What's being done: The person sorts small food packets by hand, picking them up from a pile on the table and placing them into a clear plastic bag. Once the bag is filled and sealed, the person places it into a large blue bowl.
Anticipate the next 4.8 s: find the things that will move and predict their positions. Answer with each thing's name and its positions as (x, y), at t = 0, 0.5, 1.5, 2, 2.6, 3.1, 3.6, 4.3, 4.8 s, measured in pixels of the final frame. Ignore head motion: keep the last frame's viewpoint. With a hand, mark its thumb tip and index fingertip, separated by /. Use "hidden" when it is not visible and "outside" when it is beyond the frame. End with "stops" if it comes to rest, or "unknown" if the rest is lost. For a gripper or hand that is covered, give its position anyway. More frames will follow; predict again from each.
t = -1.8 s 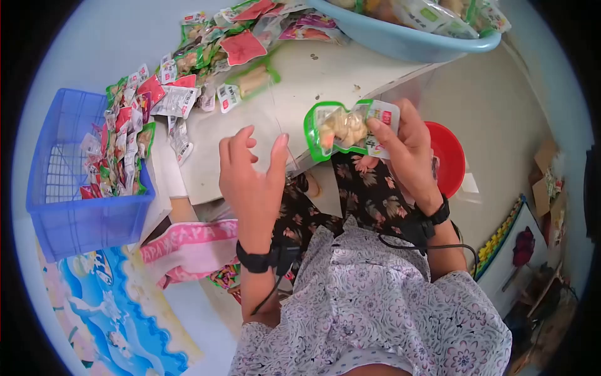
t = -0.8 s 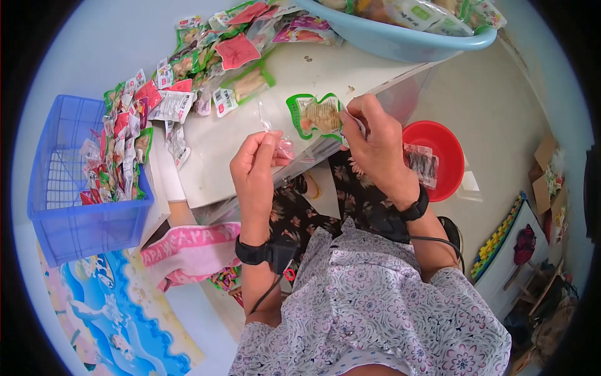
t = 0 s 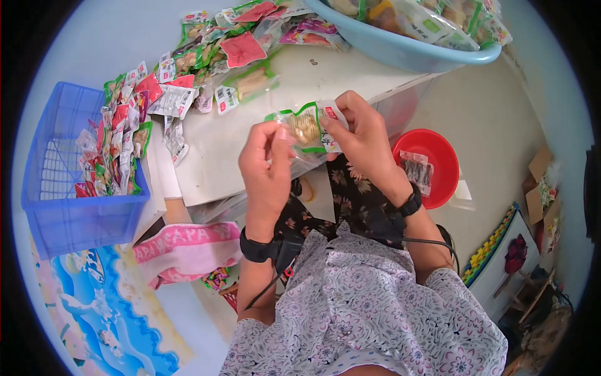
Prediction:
clear plastic zip bag: (258, 118) (243, 131) (211, 154) (215, 154) (213, 155) (217, 154) (218, 158) (220, 149) (242, 142)
green-edged snack packet: (308, 128) (248, 146) (212, 188) (214, 187) (219, 187) (219, 186) (212, 188) (214, 186) (233, 172)
green-edged snack packet: (188, 59) (188, 59) (188, 59) (188, 59) (182, 64) (188, 50) (308, 113) (315, 108) (259, 127)
left hand: (284, 130)/(288, 130) (279, 143)/(278, 140) (253, 138)/(255, 137) (260, 145)/(261, 145) (256, 149)/(253, 148) (262, 148)/(261, 145) (262, 151)/(265, 153) (282, 144)/(279, 141) (306, 126)/(301, 124)
right hand: (323, 121)/(329, 117) (294, 131)/(301, 127) (271, 104)/(265, 101) (209, 52)/(210, 51) (184, 73)/(175, 55) (184, 67)/(188, 47) (299, 121)/(302, 128) (316, 115)/(307, 119) (304, 136)/(312, 136)

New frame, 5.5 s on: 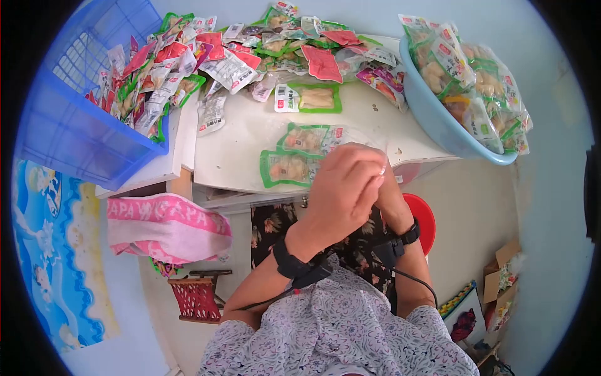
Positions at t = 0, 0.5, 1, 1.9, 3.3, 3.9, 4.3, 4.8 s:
clear plastic zip bag: (324, 150) (319, 148) (322, 145) (289, 120) (335, 145) stops
green-edged snack packet: (291, 169) (301, 168) (303, 166) (282, 149) (310, 162) stops
green-edged snack packet: (313, 139) (304, 130) (303, 127) (272, 118) (301, 125) stops
left hand: (377, 176)/(379, 167) (278, 161)/(254, 118) (278, 152)/(265, 108) (268, 154)/(255, 114) (265, 125)/(269, 114) (290, 217)/(298, 215) (374, 127)/(380, 123) (367, 170)/(373, 164)
right hand: (346, 164)/(343, 158) (338, 146)/(344, 144) (367, 133)/(369, 130) (289, 90)/(284, 42) (402, 132)/(401, 125) (396, 301)/(386, 289) (247, 300)/(200, 293) (189, 328)/(179, 315)

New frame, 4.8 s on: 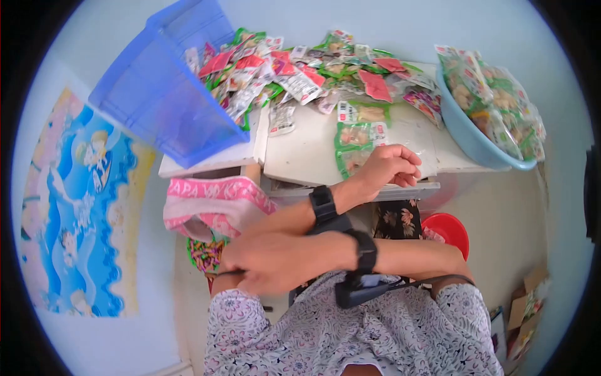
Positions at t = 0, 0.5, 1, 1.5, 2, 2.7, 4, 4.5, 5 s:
green-edged snack packet: hidden hidden hidden hidden hidden hidden (333, 78) (358, 101) (427, 153)
left hand: (412, 167)/(416, 164) (391, 147)/(412, 127) (434, 247)/(446, 243) (469, 302)/(475, 299) (492, 375)/(494, 366) (355, 203)/(362, 195) (329, 82)/(326, 79) (341, 97)/(343, 97) (425, 161)/(429, 153)

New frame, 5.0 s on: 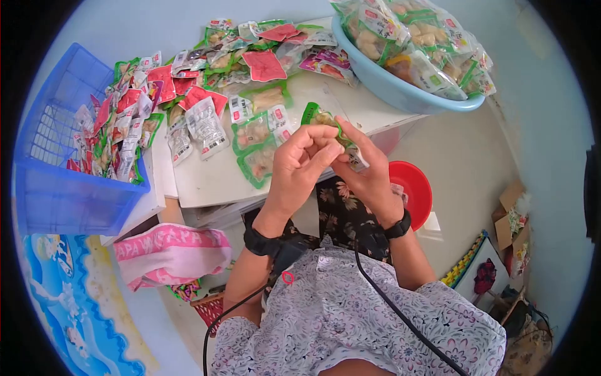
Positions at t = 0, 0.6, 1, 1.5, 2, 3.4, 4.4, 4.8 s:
clear plastic zip bag: (282, 132) (282, 132) (282, 132) (292, 125) (279, 137) stops
green-edged snack packet: (260, 164) (260, 164) (260, 164) (260, 164) (246, 163) (253, 160) (253, 161) (248, 163)
green-edged snack packet: (333, 132) (338, 152) (334, 163) (402, 140) (389, 144) (361, 140) (341, 147) (319, 131)
left hand: (330, 147)/(335, 133) (302, 157)/(292, 140) (316, 163)/(318, 162) (336, 151)/(337, 123) (281, 179)/(295, 154) (319, 150)/(316, 152) (319, 151)/(315, 151) (328, 151)/(324, 148)
right hand: (333, 156)/(340, 118) (351, 152)/(339, 137) (349, 159)/(335, 155) (420, 144)/(409, 138) (411, 145)/(398, 139) (377, 149)/(374, 141) (358, 153)/(356, 144) (338, 137)/(329, 137)

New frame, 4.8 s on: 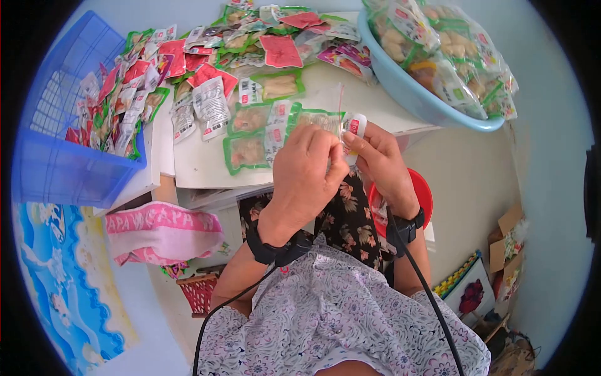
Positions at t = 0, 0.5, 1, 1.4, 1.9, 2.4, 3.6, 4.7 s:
clear plastic zip bag: (284, 127) (264, 134) (270, 127) (275, 127) (273, 115) (282, 119) (278, 107) (281, 127)
green-edged snack packet: (250, 151) (241, 156) (222, 158) (274, 146) (272, 136) (253, 144) stops
green-edged snack packet: (257, 118) (224, 126) hidden hidden hidden hidden hidden hidden
green-edged snack packet: (329, 127) (277, 119) (266, 111) (262, 108) stops
green-edged snack packet: (237, 13) (237, 13) (237, 13) (237, 13) (237, 13) (237, 13) (243, 12) (338, 136)
left hand: (336, 151)/(332, 147) (337, 149)/(330, 144) (280, 147)/(275, 136) (260, 148)/(253, 131) (261, 150)/(257, 128) (235, 62)/(229, 55) (241, 20)/(228, 20) (314, 130)/(309, 121)
right hand: (348, 137)/(338, 136) (309, 131)/(300, 120) (283, 123)/(291, 98) (278, 114)/(290, 89) (332, 108)/(333, 103) (348, 105)/(347, 100) (345, 109)/(347, 102) (379, 132)/(360, 129)

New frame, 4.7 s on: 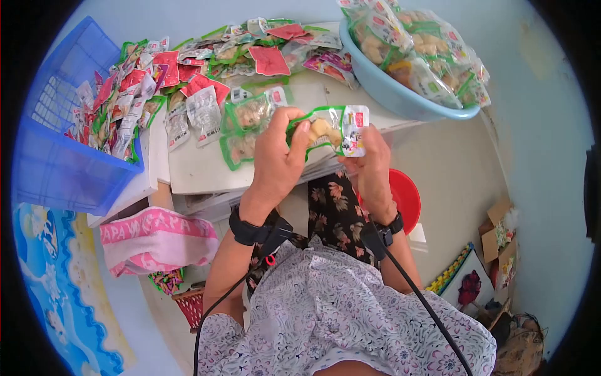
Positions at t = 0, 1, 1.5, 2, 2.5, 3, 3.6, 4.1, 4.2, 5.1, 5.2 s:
clear plastic zip bag: (272, 111) (272, 111) (272, 111) (292, 113) (300, 117) (293, 124) (252, 131) (264, 132) (266, 134) (279, 132) (281, 133)
green-edged snack packet: (239, 149) (239, 149) (239, 149) (239, 149) (246, 148) (251, 148) (226, 152) hidden hidden hidden hidden
green-edged snack packet: (254, 111) (254, 111) (254, 111) (254, 111) (263, 112) (260, 115) (253, 115) (259, 111) (261, 114) (270, 114) (271, 113)
green-edged snack packet: (328, 131) (322, 161) (329, 161) (377, 139) (366, 136) (338, 134) (268, 140) (264, 137) (267, 140) stops
left hand: (306, 126)/(301, 119) (329, 175)/(326, 173) (333, 174)/(331, 171) (332, 136)/(317, 121) (321, 141)/(318, 140) (326, 149)/(326, 146) (320, 149)/(319, 139) (236, 140)/(216, 129) (244, 143)/(225, 132) (255, 142)/(236, 126) (256, 142)/(237, 126)
right hand: (364, 126)/(346, 126) (340, 149)/(333, 147) (350, 149)/(343, 147) (397, 141)/(390, 137) (386, 141)/(381, 140) (358, 134)/(356, 135) (300, 139)/(294, 132) (283, 135)/(281, 127) (285, 132)/(284, 125) (353, 126)/(350, 125) (366, 118)/(367, 109)

